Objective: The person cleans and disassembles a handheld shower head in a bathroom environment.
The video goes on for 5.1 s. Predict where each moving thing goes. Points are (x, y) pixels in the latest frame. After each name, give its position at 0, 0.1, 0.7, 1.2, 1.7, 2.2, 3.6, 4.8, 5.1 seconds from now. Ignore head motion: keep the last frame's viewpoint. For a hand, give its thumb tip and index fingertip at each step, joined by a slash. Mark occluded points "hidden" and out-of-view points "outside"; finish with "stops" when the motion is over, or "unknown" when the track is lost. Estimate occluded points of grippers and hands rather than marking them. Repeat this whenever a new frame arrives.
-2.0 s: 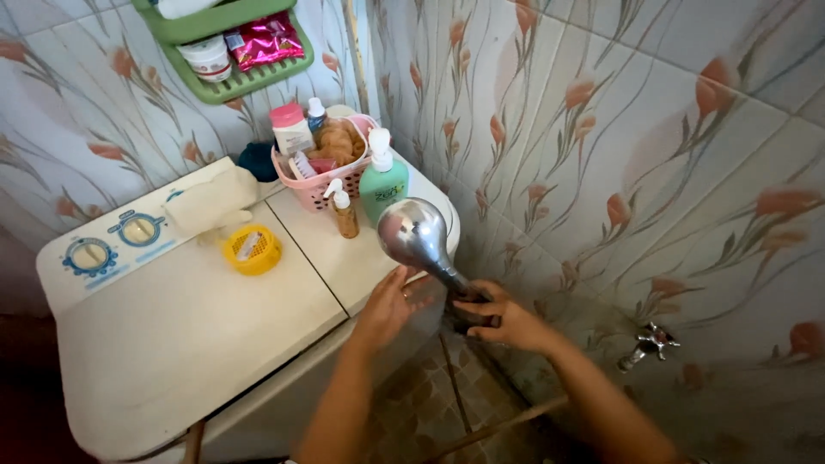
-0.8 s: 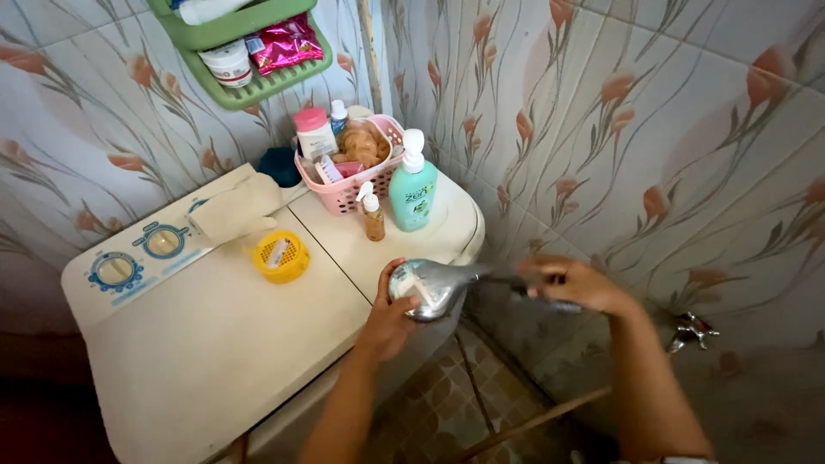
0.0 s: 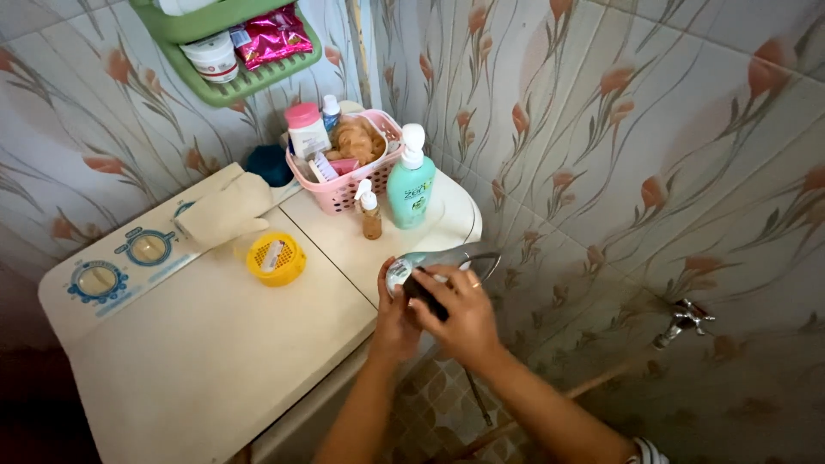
chrome handheld shower head with hose: (423, 267) (411, 267) (416, 283) (391, 282) (406, 291) (391, 268) (396, 267) (419, 283) (415, 283)
black scrub brush with blue bristles: (425, 296) (432, 286) (455, 265) (411, 276) (413, 260) (415, 272) (504, 238) (464, 248) (453, 262)
left hand: (401, 284)/(393, 259) (396, 289)/(391, 258) (399, 295)/(387, 260) (393, 288)/(386, 257) (407, 291)/(401, 256) (388, 277)/(382, 244) (350, 278)/(369, 259) (385, 291)/(384, 253) (394, 288)/(394, 251)
right hand: (420, 296)/(421, 268) (424, 288)/(426, 260) (442, 269)/(448, 246) (404, 283)/(405, 256) (410, 265)/(408, 238) (406, 279)/(409, 250) (495, 233)/(507, 224) (455, 252)/(454, 240) (445, 265)/(442, 246)

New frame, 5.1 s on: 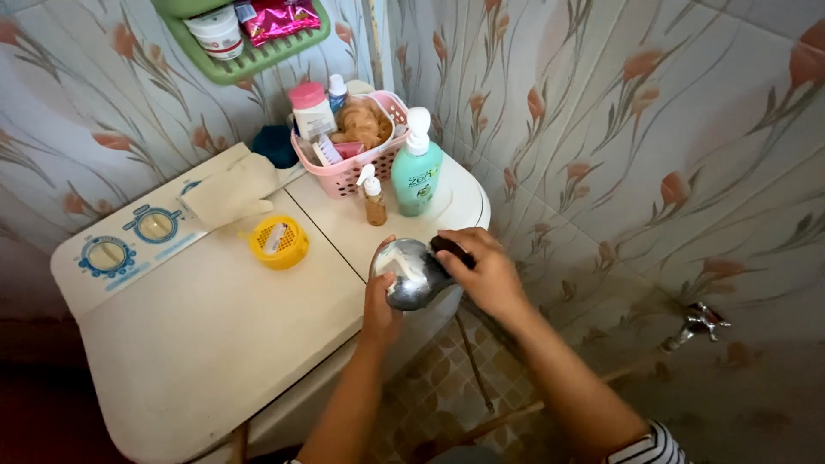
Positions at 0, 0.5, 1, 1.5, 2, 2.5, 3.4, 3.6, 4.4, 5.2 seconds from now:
chrome handheld shower head with hose: (412, 272) (403, 263) (405, 244) (390, 249) (354, 253) (349, 244) (366, 244) (371, 246) (383, 243) (388, 248)
black scrub brush with blue bristles: (452, 253) (500, 274) (492, 287) (481, 294) (469, 294) (468, 276) (429, 225) (421, 227) (429, 222) (436, 236)
left hand: (390, 277)/(393, 238) (358, 256)/(372, 234) (354, 228)/(375, 222) (418, 251)/(395, 244) (378, 251)/(349, 248) (353, 252)/(357, 245) (343, 260)/(380, 238) (345, 259)/(390, 241) (355, 253)/(405, 243) (360, 255)/(414, 246)
right hand: (444, 255)/(442, 235) (501, 250)/(490, 257) (476, 287)/(477, 270) (463, 295)/(478, 264) (455, 291)/(471, 257) (474, 256)/(475, 240) (425, 223)/(428, 192) (403, 244)/(411, 193) (413, 239)/(423, 191) (419, 230)/(413, 197)

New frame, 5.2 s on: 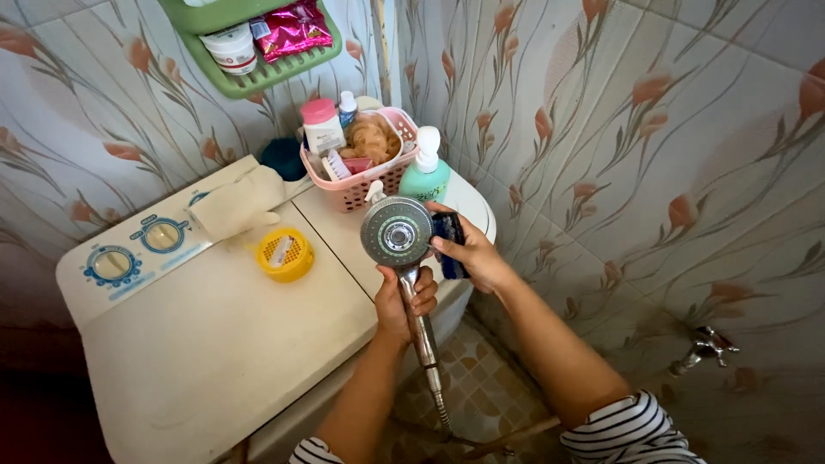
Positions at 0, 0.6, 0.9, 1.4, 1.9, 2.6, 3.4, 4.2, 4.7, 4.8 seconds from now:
chrome handheld shower head with hose: (402, 255) (410, 253) (414, 255) (413, 254) (414, 256) (413, 255) (393, 243) (345, 201) (358, 207) (354, 206)
black scrub brush with blue bristles: (450, 245) (462, 236) (455, 226) (458, 230) (455, 238) (455, 240) (449, 245) (399, 257) (390, 265) (391, 261)
left hand: (375, 261)/(427, 254) (382, 258)/(432, 254) (385, 261)/(432, 259) (386, 259)/(435, 258) (387, 262)/(431, 264) (388, 264)/(421, 281) (372, 256)/(403, 269) (349, 235)/(363, 226) (360, 233)/(371, 230) (352, 235)/(369, 223)
right hand: (434, 238)/(428, 206) (469, 227)/(468, 199) (444, 233)/(455, 198) (447, 239)/(461, 204) (446, 246)/(456, 212) (443, 251)/(459, 218) (438, 256)/(450, 226) (391, 267)/(410, 233) (386, 284)/(394, 243) (387, 281)/(396, 239)

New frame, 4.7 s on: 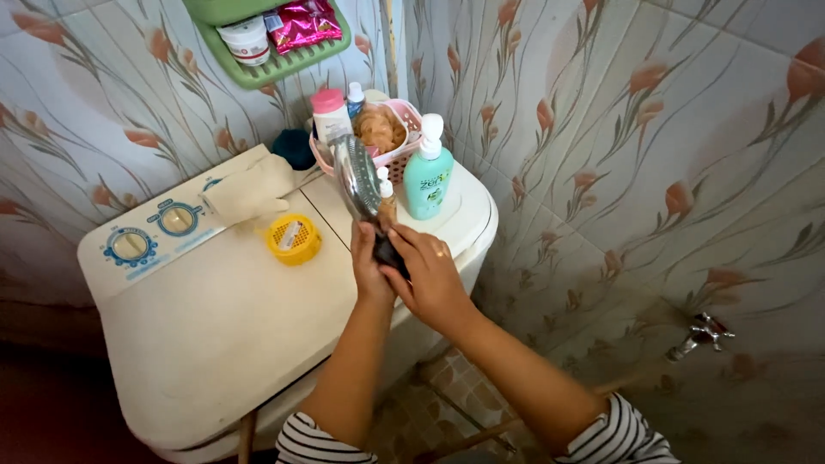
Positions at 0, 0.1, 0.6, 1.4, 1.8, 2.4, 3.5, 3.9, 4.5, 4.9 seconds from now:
chrome handheld shower head with hose: (361, 196) (358, 194) (357, 200) (217, 176) (161, 266) (167, 305) (129, 322) stops
black scrub brush with blue bristles: (391, 254) (392, 250) (397, 256) (457, 336) (466, 314) (427, 284) (446, 284) (461, 273) (376, 278) (337, 277)
left hand: (361, 224)/(372, 221) (354, 226)/(370, 215) (353, 228)/(369, 222) (196, 199)/(241, 160) (147, 289)/(189, 253) (170, 305)/(192, 296) (345, 298)/(354, 290) (339, 286)/(340, 284) (328, 293)/(349, 271) (312, 300)/(359, 268)
right hand: (386, 274)/(395, 233) (387, 270)/(396, 229) (393, 272)/(403, 231) (452, 334)/(440, 303) (458, 323)/(455, 283) (422, 302)/(423, 257) (438, 304)/(440, 252) (448, 291)/(444, 252) (363, 291)/(358, 259) (336, 290)/(327, 259)

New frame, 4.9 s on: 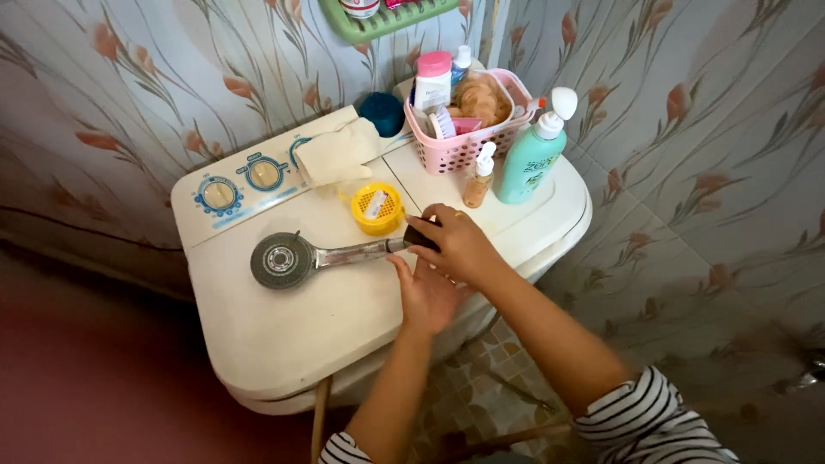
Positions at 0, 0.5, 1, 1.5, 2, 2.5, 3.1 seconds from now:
black scrub brush with blue bristles: (421, 237) (427, 239) (420, 226) (388, 246) (385, 234) (392, 233) (444, 220)
left hand: (388, 257)/(434, 231) (376, 269)/(421, 237) (375, 269)/(420, 232) (374, 268)/(425, 232) (373, 269)/(426, 232) (370, 268)/(427, 231) (376, 246)/(421, 221)
right hand: (418, 250)/(413, 218) (422, 252)/(411, 221) (416, 243)/(405, 224) (388, 256)/(374, 238) (389, 256)/(373, 238) (389, 248)/(377, 224) (431, 229)/(431, 203)

